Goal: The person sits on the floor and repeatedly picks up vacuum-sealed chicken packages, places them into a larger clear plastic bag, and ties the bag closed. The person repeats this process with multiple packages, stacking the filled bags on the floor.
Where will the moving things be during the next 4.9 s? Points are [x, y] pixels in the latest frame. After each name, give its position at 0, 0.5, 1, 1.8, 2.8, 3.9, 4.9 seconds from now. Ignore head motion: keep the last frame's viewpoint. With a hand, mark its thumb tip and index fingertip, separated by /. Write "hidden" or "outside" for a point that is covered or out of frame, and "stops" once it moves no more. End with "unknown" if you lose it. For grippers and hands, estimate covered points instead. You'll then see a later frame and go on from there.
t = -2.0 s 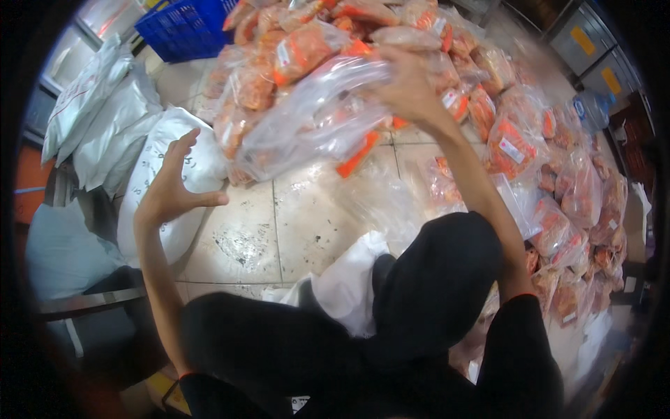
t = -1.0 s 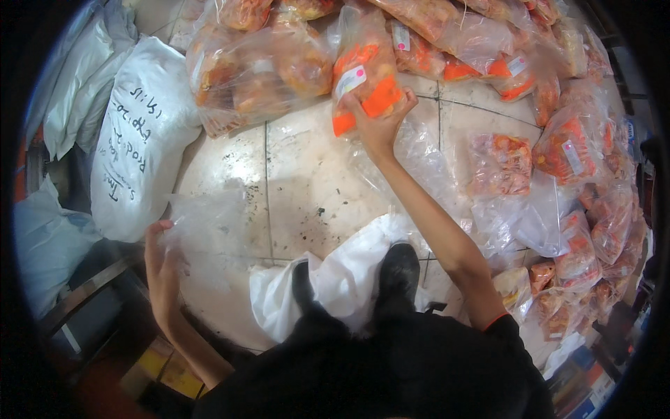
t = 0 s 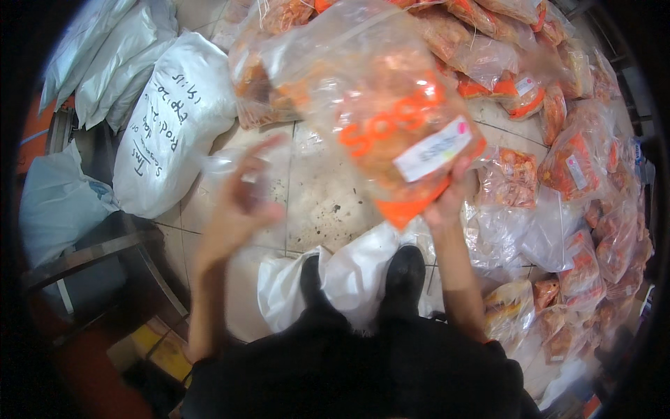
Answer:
large clear plastic bag: [236, 178] [261, 185] [281, 191] [238, 171] [272, 206] [286, 211] [274, 217]
orange-printed chicken package: [389, 120] [303, 186] [324, 230] [307, 225] [354, 203] [311, 199] [294, 210]
pale chicken package in clear wrap: [466, 50] [466, 50] [466, 50] [466, 50] [466, 50] [460, 43] [374, 220]
left hand: [285, 204]/[274, 165] [275, 225]/[280, 178] [294, 248]/[296, 197] [212, 204]/[223, 181] [207, 203]/[202, 193] [218, 205]/[224, 199] [231, 198]/[244, 194]
right hand: [463, 164]/[427, 138] [403, 214]/[430, 87] [342, 251]/[345, 240] [309, 250]/[314, 228] [360, 190]/[354, 198] [475, 49]/[469, 47] [385, 221]/[385, 199]

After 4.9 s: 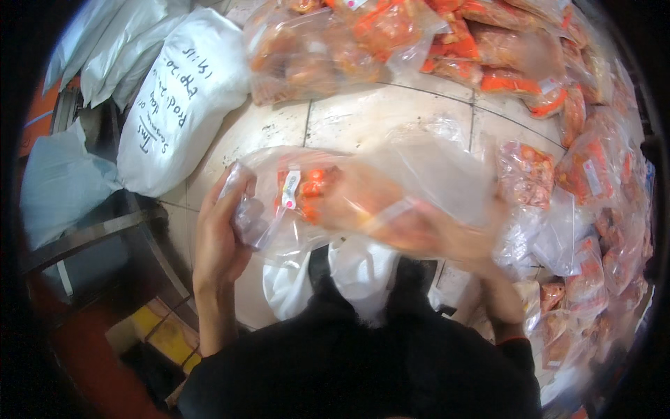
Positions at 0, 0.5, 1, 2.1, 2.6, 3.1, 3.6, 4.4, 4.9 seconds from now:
large clear plastic bag: [288, 199] [273, 196] [246, 180] [221, 202] [254, 221] [252, 216] [273, 210] [220, 216] [250, 210]
orange-printed chicken package: [309, 192] [266, 175] hidden [277, 166] [291, 219] [283, 210] [300, 210] [292, 181] [330, 208]
pale chicken package in clear wrap: [398, 207] [315, 195] [255, 173] [246, 191] [262, 193] [251, 196] [266, 194] hidden hidden
bright red-orange chicken package: [450, 37] [450, 37] [450, 37] [450, 37] [436, 116] [423, 119] [414, 127] [301, 224] [242, 212]
left hand: [241, 176]/[255, 172] [228, 222]/[215, 193] [213, 221]/[212, 193] [107, 262]/[125, 276] [125, 273]/[144, 299] [130, 259]/[146, 282] [129, 253]/[146, 268] [133, 230]/[159, 245] [137, 264]/[165, 252]
right hand: [406, 209]/[408, 187] [317, 186]/[317, 188] [282, 166]/[279, 171] [280, 223]/[280, 205] [461, 122]/[464, 126] [439, 148]/[457, 132] [432, 150]/[450, 132] [361, 255]/[380, 193] [237, 228]/[255, 178]

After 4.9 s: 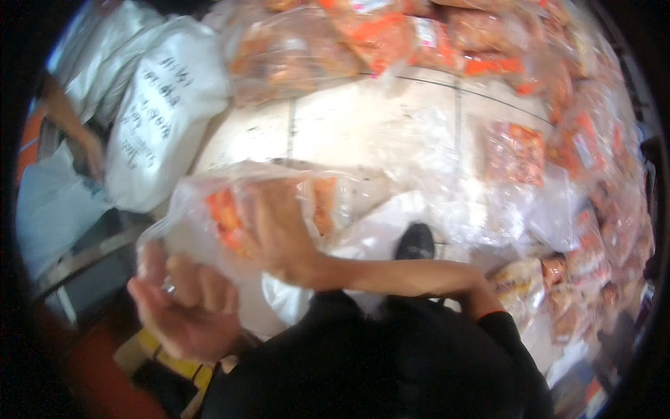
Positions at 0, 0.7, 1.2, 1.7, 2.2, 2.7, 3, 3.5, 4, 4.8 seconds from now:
large clear plastic bag: [241, 215] [257, 218] [235, 220] [238, 220] [227, 226] [204, 251] [156, 242] [162, 242] [231, 224] [236, 221]
orange-printed chicken package: [322, 204] [315, 194] [291, 200] [289, 206] [277, 212] [256, 244] [263, 232] [273, 212] [283, 195] [295, 183]
pale chicken package in clear wrap: hidden [272, 204] [248, 208] [243, 212] [233, 216] hidden hidden hidden hidden hidden
bright red-orange chicken package: [232, 218] [228, 231] [214, 231] [210, 228] [205, 233] [200, 251] [165, 229] [177, 232] hidden hidden
orange-printed package of small chicken pieces: [515, 153] [515, 152] [513, 155] [526, 171] [539, 147] [226, 176] [222, 222] [223, 217] [227, 220] [238, 214]
left hand: [132, 283]/[158, 268] [123, 299]/[131, 248] [128, 297]/[145, 279] [142, 258]/[154, 254] [148, 251]/[161, 248] [125, 260]/[142, 268] [131, 268]/[154, 280] [126, 261]/[146, 268] [123, 237]/[141, 243] [134, 270]/[152, 273]
right hand: [230, 235]/[243, 181] [526, 149]/[545, 130] [517, 149]/[508, 119] [534, 171]/[537, 153] [564, 164]/[567, 161] [244, 203]/[232, 182] [242, 214]/[229, 199] [248, 221]/[237, 178] [266, 254]/[219, 238] [326, 177]/[332, 168]

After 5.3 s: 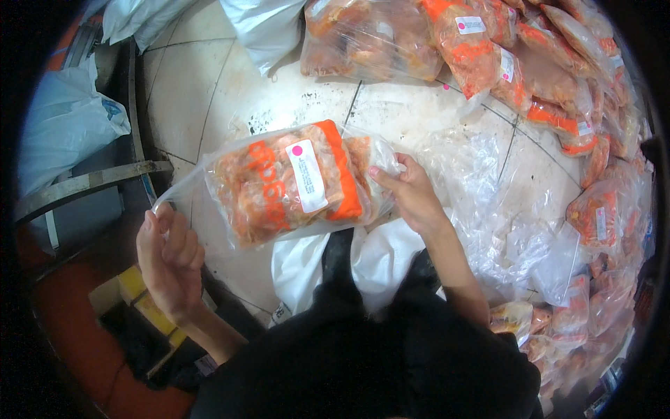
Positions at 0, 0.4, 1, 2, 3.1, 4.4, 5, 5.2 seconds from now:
large clear plastic bag: [293, 186] [266, 205] [423, 204] [418, 204] [385, 159] [421, 166] [418, 174] [374, 159]
orange-printed chicken package: [364, 170] [403, 183] [494, 218] [459, 218] [446, 177] hidden hidden hidden
pale chicken package in clear wrap: hidden hidden [444, 197] [412, 198] [389, 156] hidden hidden hidden
bright red-orange chicken package: hidden hidden [366, 174] [391, 192] [360, 145] hidden hidden hidden
orange-printed package of small chicken pieces: [285, 181] [263, 202] [395, 217] [355, 198] [335, 169] hidden hidden hidden
left hand: [144, 216]/[162, 226] [100, 233]/[116, 250] [233, 201]/[251, 197] [313, 202]/[315, 186] [225, 182]/[246, 218] [396, 160]/[407, 144] [348, 151]/[347, 154] [369, 187]/[355, 191]
right hand: [373, 169]/[384, 159] [405, 215]/[458, 209] [538, 203]/[563, 234] [500, 237]/[521, 224] [469, 149]/[503, 166] [354, 210]/[349, 199] [397, 167]/[395, 157] [397, 146]/[402, 138]

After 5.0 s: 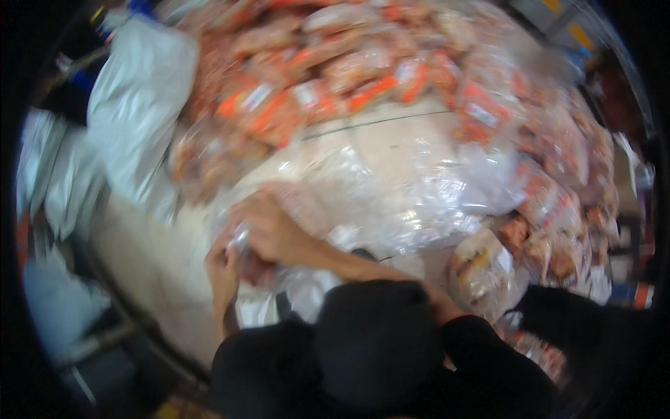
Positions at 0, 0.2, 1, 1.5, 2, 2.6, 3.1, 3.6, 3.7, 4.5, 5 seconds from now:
large clear plastic bag: [277, 225] [248, 236] [260, 235] [263, 232] [260, 223] [269, 221] [259, 232] stops
left hand: [234, 242]/[237, 243] [257, 255]/[251, 262] [258, 250]/[257, 256] [248, 242]/[252, 255] [216, 190]/[217, 199] [215, 199]/[211, 205] [256, 230]/[252, 216] [258, 223]/[245, 216] [259, 222]/[244, 216] [268, 232]/[260, 221] [262, 234]/[264, 223]
right hand: [249, 232]/[243, 228] [255, 219]/[253, 213] [270, 255]/[254, 239] [265, 254]/[258, 241] [242, 238]/[252, 236] [292, 242]/[304, 243] [259, 201]/[254, 199] [261, 219]/[254, 215] [260, 221]/[255, 220] [266, 230]/[264, 225] [279, 239]/[274, 232]

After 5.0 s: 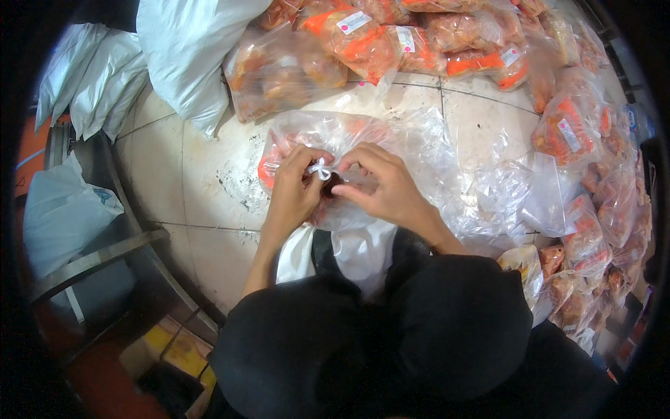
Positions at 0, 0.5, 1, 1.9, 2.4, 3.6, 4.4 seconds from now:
large clear plastic bag: [549, 196] [549, 196] [549, 196] [549, 196] [549, 196] [551, 187] [591, 116]
left hand: [321, 171]/[327, 159] [322, 181]/[319, 174] [309, 146]/[307, 145] [297, 127]/[294, 132] [265, 213]/[280, 210] [248, 172]/[261, 187] [442, 11]/[437, 29]
right hand: [343, 184]/[341, 174] [341, 181]/[335, 175] [342, 180]/[341, 175] [329, 203]/[333, 189] [303, 194]/[313, 188] [557, 198]/[559, 200] [594, 136]/[597, 119]

